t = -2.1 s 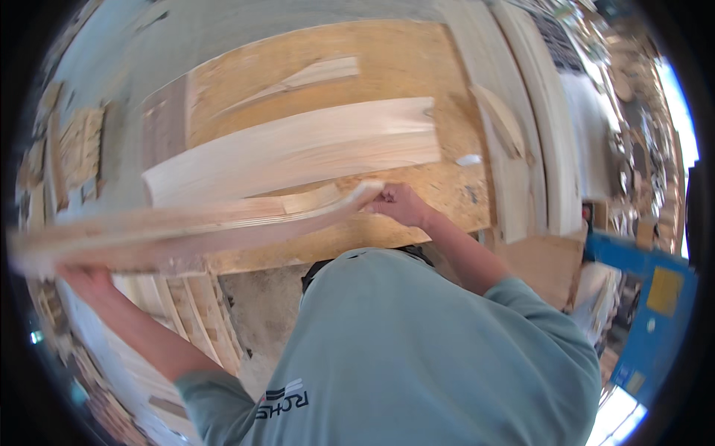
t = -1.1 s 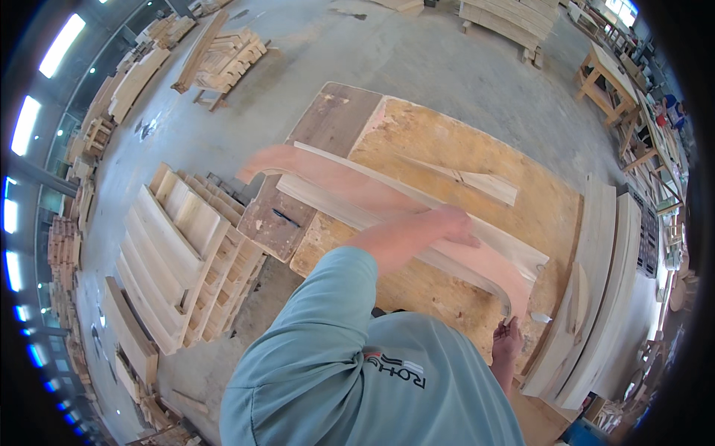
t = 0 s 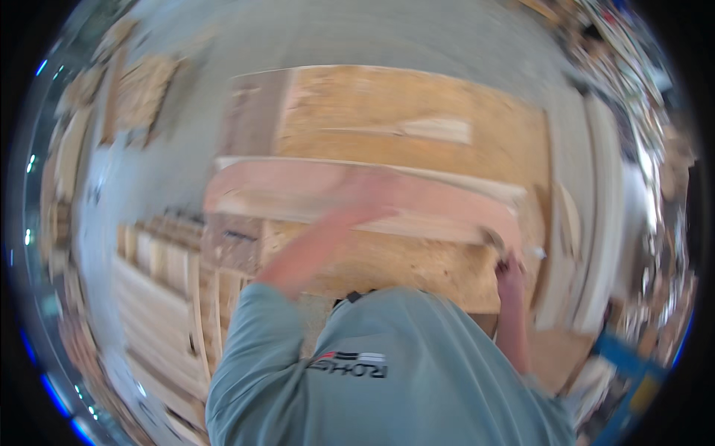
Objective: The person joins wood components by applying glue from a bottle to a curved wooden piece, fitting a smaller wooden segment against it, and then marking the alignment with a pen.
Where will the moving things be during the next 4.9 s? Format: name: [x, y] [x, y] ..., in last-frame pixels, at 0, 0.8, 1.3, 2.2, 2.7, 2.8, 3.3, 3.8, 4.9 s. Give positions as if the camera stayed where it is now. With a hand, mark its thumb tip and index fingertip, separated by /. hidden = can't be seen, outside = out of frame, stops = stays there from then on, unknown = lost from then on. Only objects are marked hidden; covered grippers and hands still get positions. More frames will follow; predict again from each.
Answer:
long curved pinkish wooden template: [369, 190] [395, 183] [406, 179] [399, 173] [382, 180] [380, 181] [369, 188] [372, 195] [373, 185]
small half-moon wooden segment: [570, 221] [570, 221] [570, 221] [570, 221] [570, 221] [570, 221] [570, 221] [570, 221] [513, 229]
small white glue bottle: [536, 253] [536, 253] [536, 253] [536, 253] [539, 223] [542, 213] [534, 206] stops
left hand: [397, 214]/[398, 177] [311, 195]/[315, 157] [312, 195]/[318, 157] [311, 195]/[322, 156] [317, 199]/[328, 160] [320, 197]/[330, 159] [318, 200]/[326, 166] [317, 204]/[324, 170] [320, 201]/[329, 165]
right hand: [512, 253]/[509, 259] [504, 232]/[501, 234] [511, 229]/[505, 233] [516, 256]/[531, 252] [520, 226]/[522, 221] [523, 214]/[526, 209] [518, 211]/[522, 203] [531, 241]/[542, 226] [499, 257]/[516, 240]

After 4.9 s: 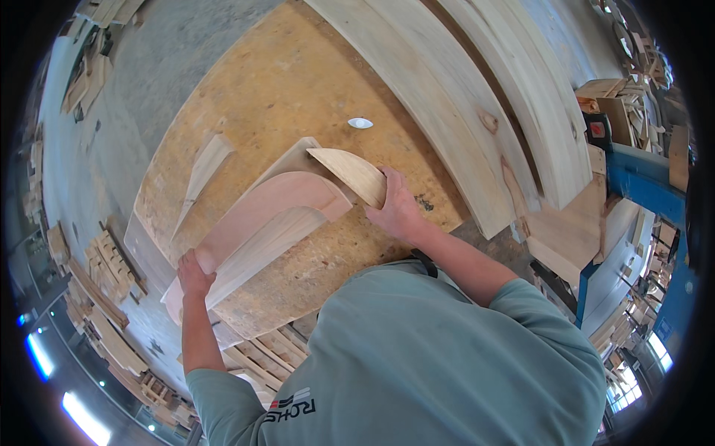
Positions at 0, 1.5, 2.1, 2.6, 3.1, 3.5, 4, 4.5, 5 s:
small half-moon wooden segment: [353, 174] [379, 224] [359, 196] [349, 174] [347, 165] [345, 161] [346, 162] [342, 163] [339, 162]
right hand: [370, 208]/[382, 168] [385, 254]/[399, 220] [370, 218]/[381, 189] [361, 194]/[365, 169] [357, 187]/[364, 161] [354, 186]/[362, 155] [355, 185]/[363, 153] [353, 186]/[361, 153] [346, 186]/[358, 153]

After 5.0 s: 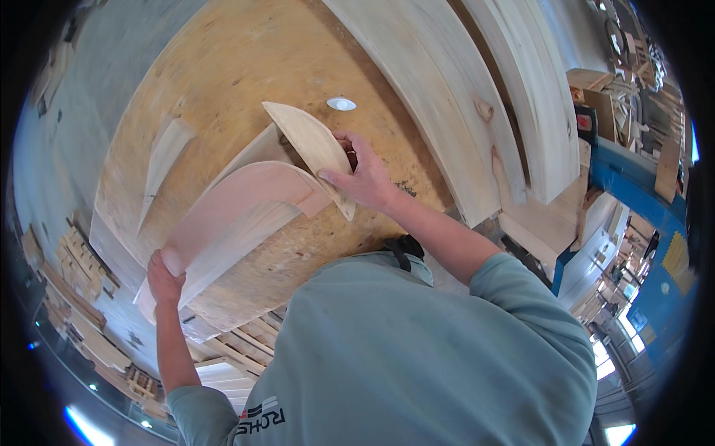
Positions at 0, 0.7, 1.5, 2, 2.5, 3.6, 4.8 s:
small half-moon wooden segment: [314, 147] [308, 144] [307, 132] [307, 128] [307, 128] [302, 126] [315, 117]
right hand: [322, 173]/[335, 135] [316, 171]/[331, 133] [311, 153]/[324, 117] [312, 154]/[326, 114] [314, 151]/[327, 114] [311, 151]/[326, 113] [322, 148]/[336, 113]

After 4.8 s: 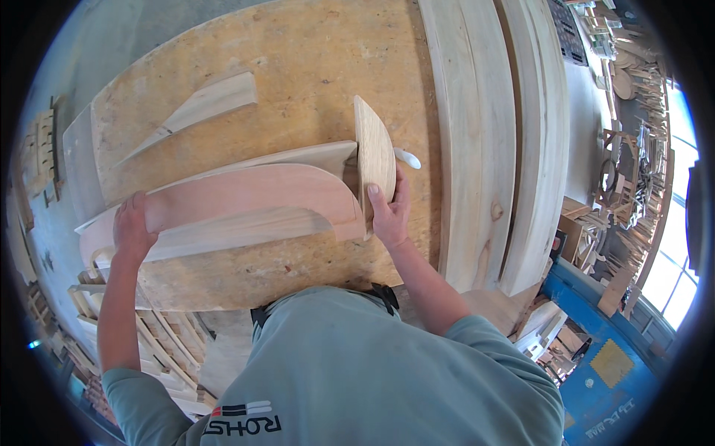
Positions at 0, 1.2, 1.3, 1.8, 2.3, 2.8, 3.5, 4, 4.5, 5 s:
long curved pinkish wooden template: [207, 195] [211, 216] [211, 216] [210, 216] [212, 216] [211, 210] [211, 209] [209, 200] [208, 190] [178, 196]
small half-moon wooden segment: [375, 156] [372, 164] [372, 164] [372, 160] [374, 159] [375, 159] [372, 159] [372, 157] [370, 143] [392, 153]
left hand: [152, 233]/[143, 193] [142, 241]/[135, 198] [142, 241]/[135, 198] [144, 243]/[135, 199] [145, 241]/[136, 199] [145, 239]/[137, 199] [150, 237]/[140, 197] [151, 236]/[141, 197] [155, 226]/[149, 198] [161, 213]/[157, 192]
right hand: [372, 186]/[390, 161] [376, 190]/[387, 170] [376, 190]/[387, 170] [378, 186]/[389, 165] [370, 190]/[388, 167] [367, 187]/[389, 167] [365, 188]/[387, 166] [365, 188]/[388, 163] [368, 177]/[388, 154] [387, 191]/[414, 165]

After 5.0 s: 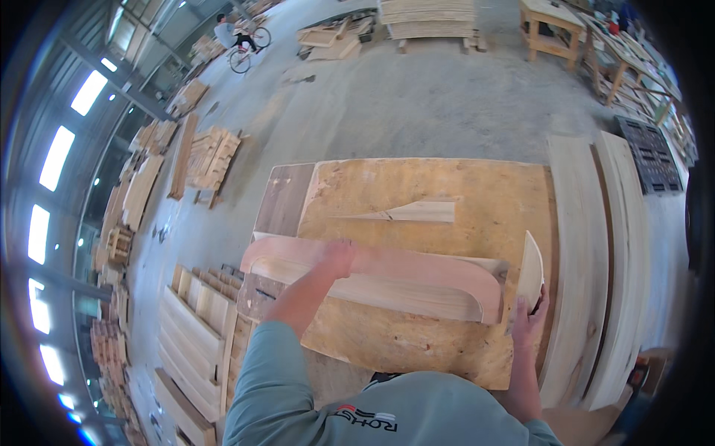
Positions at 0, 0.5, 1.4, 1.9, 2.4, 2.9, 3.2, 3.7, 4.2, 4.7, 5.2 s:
long curved pinkish wooden template: [374, 260] [407, 245] hidden hidden hidden hidden hidden [361, 245] stops
small half-moon wooden segment: [531, 273] [494, 363] outside outside hidden hidden hidden outside outside [312, 435] [273, 366]
left hand: [347, 267]/[352, 252] [357, 254]/[372, 230] outside outside unknown
right hand: [523, 300]/[543, 284] [476, 386]/[503, 378] outside unknown

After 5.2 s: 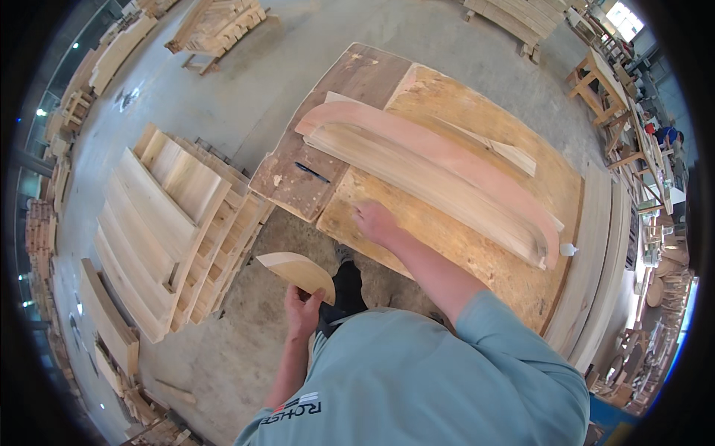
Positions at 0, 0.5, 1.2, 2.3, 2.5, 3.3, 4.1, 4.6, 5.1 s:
small half-moon wooden segment: [299, 273] [270, 219] [501, 231] [551, 241] [551, 239] [546, 239] [554, 243] stops
black marker pen: [313, 173] [313, 182] [523, 252] [572, 253] [571, 252] [566, 254] [570, 250] [565, 258] [566, 257]
left hand: [323, 291]/[314, 279] [284, 239]/[279, 228] [491, 250]/[494, 243] [520, 291]/[507, 289] [520, 290]/[506, 288] [547, 242]/[539, 238] [564, 231]/[553, 231] stops
right hand: [358, 216]/[358, 210] [327, 200]/[327, 193] [493, 255]/[495, 248] [555, 255]/[545, 254] [554, 253]/[543, 253] [548, 253]/[540, 252] [551, 260]/[545, 258] [545, 266]/[540, 266] [545, 267]/[541, 267]

